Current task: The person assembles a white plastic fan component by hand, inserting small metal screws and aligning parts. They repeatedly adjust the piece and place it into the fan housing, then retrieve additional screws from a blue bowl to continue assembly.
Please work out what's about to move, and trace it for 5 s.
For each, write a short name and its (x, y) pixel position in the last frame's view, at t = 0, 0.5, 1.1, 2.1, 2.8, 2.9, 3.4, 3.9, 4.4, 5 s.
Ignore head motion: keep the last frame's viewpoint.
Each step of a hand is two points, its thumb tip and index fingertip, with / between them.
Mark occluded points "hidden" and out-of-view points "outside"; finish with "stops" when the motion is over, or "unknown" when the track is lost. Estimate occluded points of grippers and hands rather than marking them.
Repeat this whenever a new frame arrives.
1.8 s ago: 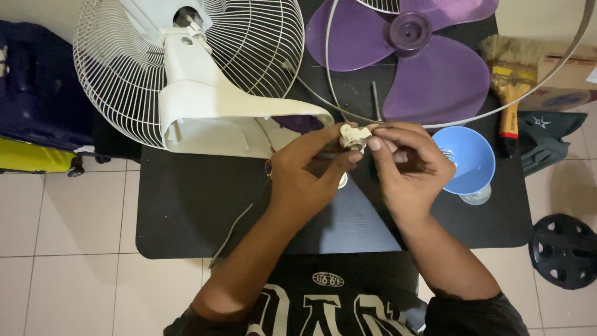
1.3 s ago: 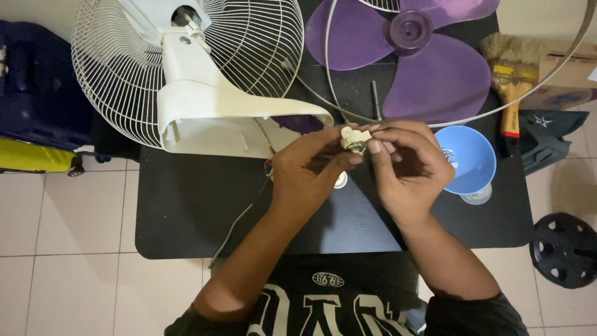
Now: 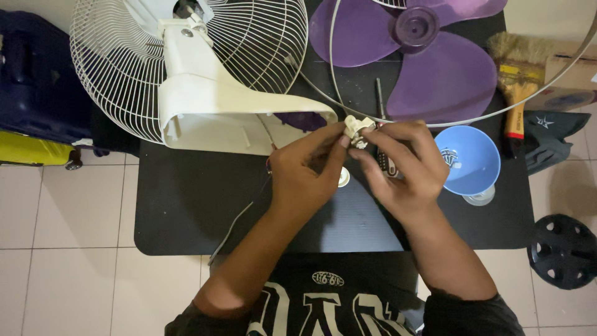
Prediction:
white plastic switch housing with screw tabs: (358, 131) (361, 132) (356, 134) (348, 132) (344, 131) (347, 134) (345, 138) (344, 145) (344, 149) (338, 145)
small white plastic slider insert: hidden hidden hidden (360, 131) (362, 136) (362, 137) (364, 140) (358, 152) hidden hidden
left hand: (346, 140)/(344, 122) (350, 141)/(349, 125) (346, 142)/(344, 125) (340, 133)/(340, 123) (337, 135)/(334, 108) (339, 138)/(337, 110) (334, 142)/(335, 114) (335, 143)/(341, 125) (334, 144)/(339, 132) (340, 151)/(332, 132)
right hand: (355, 149)/(368, 127) (362, 149)/(377, 129) (355, 154)/(373, 119) (366, 138)/(371, 127) (367, 138)/(368, 130) (370, 139)/(373, 131) (370, 152)/(366, 139) (363, 158)/(358, 148) (355, 163)/(364, 159) (356, 160)/(358, 153)

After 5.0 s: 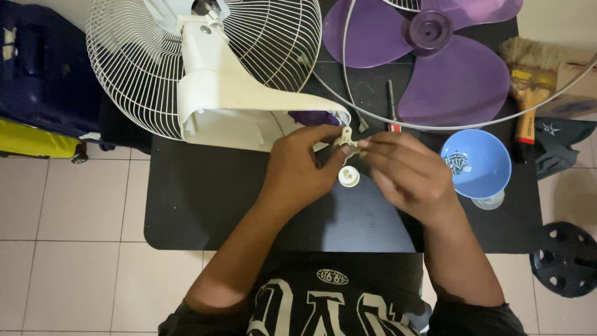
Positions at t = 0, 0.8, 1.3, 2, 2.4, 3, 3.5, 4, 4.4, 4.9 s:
white plastic switch housing with screw tabs: (347, 143) (358, 142) (360, 141) (368, 135) (366, 131) (356, 133) stops
left hand: (348, 149)/(341, 130) (349, 143)/(352, 125) (351, 138)/(351, 125) (369, 144)/(365, 123) (369, 143)/(359, 119) (363, 137)/(355, 123) (363, 138)/(352, 124) stops
right hand: (365, 159)/(368, 152) (374, 142)/(378, 146) (374, 135)/(382, 139) (385, 130)/(397, 134) (380, 130)/(391, 133) (373, 136)/(373, 126) (376, 135)/(378, 124) (376, 136)/(371, 123) (374, 139)/(371, 130) (376, 140)/(372, 129)

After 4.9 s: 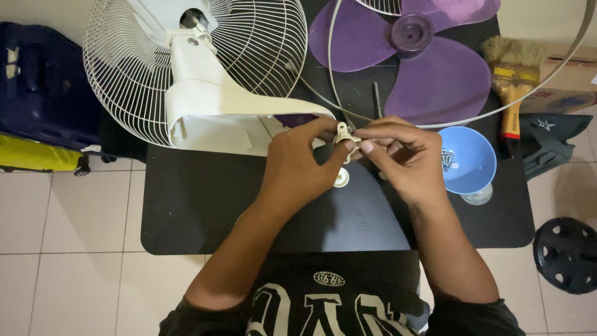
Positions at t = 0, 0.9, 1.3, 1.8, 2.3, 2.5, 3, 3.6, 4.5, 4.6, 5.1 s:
white plastic switch housing with screw tabs: (346, 139) (348, 143) (342, 147) (347, 146) (351, 142) (352, 141) (350, 137) (344, 111) (357, 103) (358, 101) (363, 93)
small white plastic slider insert: hidden hidden hidden hidden hidden hidden hidden hidden (371, 135) (380, 133) (418, 103)
left hand: (352, 145)/(342, 130) (344, 145)/(340, 137) (348, 151)/(338, 142) (352, 148)/(347, 142) (346, 149)/(350, 128) (346, 151)/(351, 131) (348, 141)/(353, 123) (343, 115)/(349, 112) (353, 103)/(362, 101) (351, 102)/(363, 101) (357, 92)/(368, 94)
right hand: (363, 143)/(359, 133) (364, 143)/(361, 133) (363, 150)/(357, 138) (364, 145)/(362, 136) (371, 137)/(371, 129) (375, 140)/(373, 127) (374, 138)/(370, 124) (366, 144)/(371, 137) (370, 138)/(377, 126) (379, 135)/(385, 125) (427, 109)/(412, 96)

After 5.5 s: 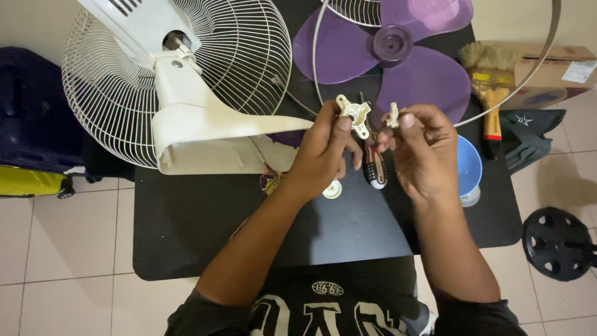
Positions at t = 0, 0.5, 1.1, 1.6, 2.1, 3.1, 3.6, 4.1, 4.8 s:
white plastic switch housing with screw tabs: (354, 115) (345, 122) (345, 124) (346, 125) (350, 129) (352, 125) (352, 127) (340, 120) (336, 118)
small white plastic slider insert: (393, 116) (374, 102) (354, 117) (354, 121) hidden hidden hidden hidden hidden
left hand: (348, 116)/(358, 117) (337, 128)/(350, 119) (342, 129)/(346, 117) (344, 131)/(349, 119) (357, 143)/(349, 128) (354, 151)/(353, 116) (355, 139)/(360, 114) (343, 133)/(348, 109) (344, 129)/(345, 111)
right hand: (408, 118)/(403, 114) (391, 114)/(403, 81) (362, 132)/(355, 109) (364, 143)/(357, 124) (367, 141)/(364, 126) (364, 141)/(364, 133) (381, 121)/(380, 113) (352, 139)/(361, 109) (350, 131)/(354, 103)

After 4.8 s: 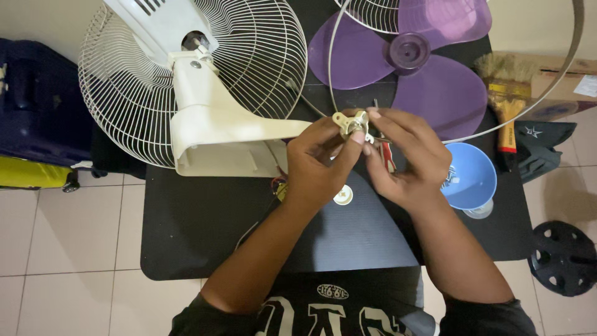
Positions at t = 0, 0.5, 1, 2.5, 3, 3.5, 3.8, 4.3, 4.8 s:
white plastic switch housing with screw tabs: (354, 126) (359, 129) (376, 135) (392, 167) (395, 167) (388, 165) (381, 172) (387, 176) (385, 181)
left hand: (360, 137)/(362, 120) (366, 145)/(367, 115) (376, 154)/(374, 121) (372, 170)/(385, 163) (378, 183)/(391, 168) (378, 181)/(387, 164) (358, 172)/(369, 161) (376, 168)/(378, 154) (372, 170)/(379, 162)
right hand: (367, 139)/(375, 112) (372, 148)/(384, 118) (375, 143)/(392, 112) (388, 179)/(391, 143) (392, 180)/(393, 143) (383, 180)/(392, 151) (377, 177)/(391, 155) (375, 178)/(395, 158) (385, 176)/(396, 166)

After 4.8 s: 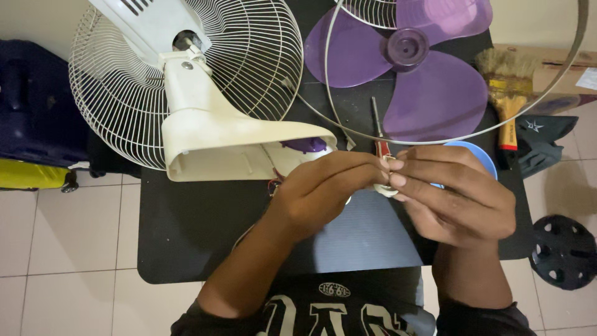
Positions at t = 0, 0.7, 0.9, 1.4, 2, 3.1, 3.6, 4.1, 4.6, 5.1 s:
white plastic switch housing with screw tabs: (386, 186) (386, 192) (387, 194) (389, 189) (385, 144) (408, 99) (394, 102) (363, 123) (366, 118) (385, 110)
round white plastic cap: (348, 201) hidden hidden hidden hidden (362, 197) (321, 93) hidden hidden hidden
left hand: (373, 174)/(380, 167) (375, 184)/(382, 167) (376, 188)/(383, 165) (382, 189)/(386, 168) (362, 155)/(368, 147) (355, 211)/(360, 187) (306, 103)/(330, 77) (303, 84)/(304, 82) (327, 109)/(304, 103) (344, 147)/(302, 121)
right hand: (386, 180)/(398, 171) (386, 189)/(402, 172) (382, 191)/(402, 170) (394, 190)/(405, 167) (398, 154)/(399, 139) (411, 106)/(422, 95) (398, 110)/(408, 95) (365, 131)/(373, 117) (370, 128)/(379, 114) (388, 119)/(398, 106)

